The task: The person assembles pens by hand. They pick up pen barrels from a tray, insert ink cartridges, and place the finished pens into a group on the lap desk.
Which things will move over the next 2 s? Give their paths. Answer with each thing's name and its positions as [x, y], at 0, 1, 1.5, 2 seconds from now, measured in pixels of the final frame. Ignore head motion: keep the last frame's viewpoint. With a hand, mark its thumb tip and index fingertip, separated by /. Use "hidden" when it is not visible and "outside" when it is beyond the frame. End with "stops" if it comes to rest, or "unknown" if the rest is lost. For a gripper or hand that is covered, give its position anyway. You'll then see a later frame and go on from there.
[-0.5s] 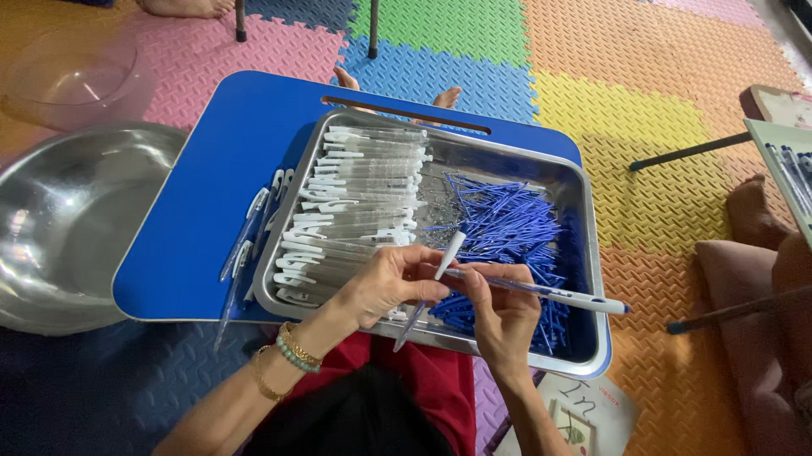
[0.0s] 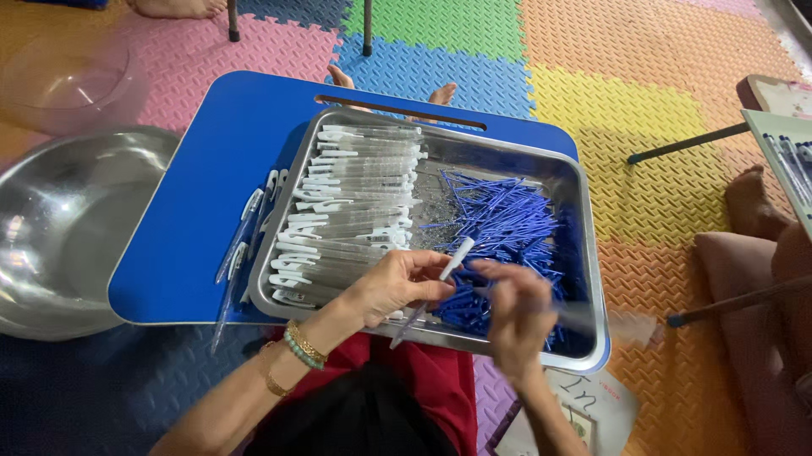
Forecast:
clear pen barrel with white clip: [433, 291] [421, 336] [421, 338] [410, 331]
assembled pen with blue button: [571, 313] [618, 244] [620, 268] [621, 271]
blue ink cartridge: hidden [535, 265] [537, 278] [501, 308]
left hand: [458, 293]/[461, 265] [443, 342]/[469, 282] [444, 340]/[469, 282] [435, 329]/[456, 271]
right hand: [495, 280]/[493, 275] [613, 231]/[601, 232] [617, 257]/[606, 257] [606, 263]/[602, 260]

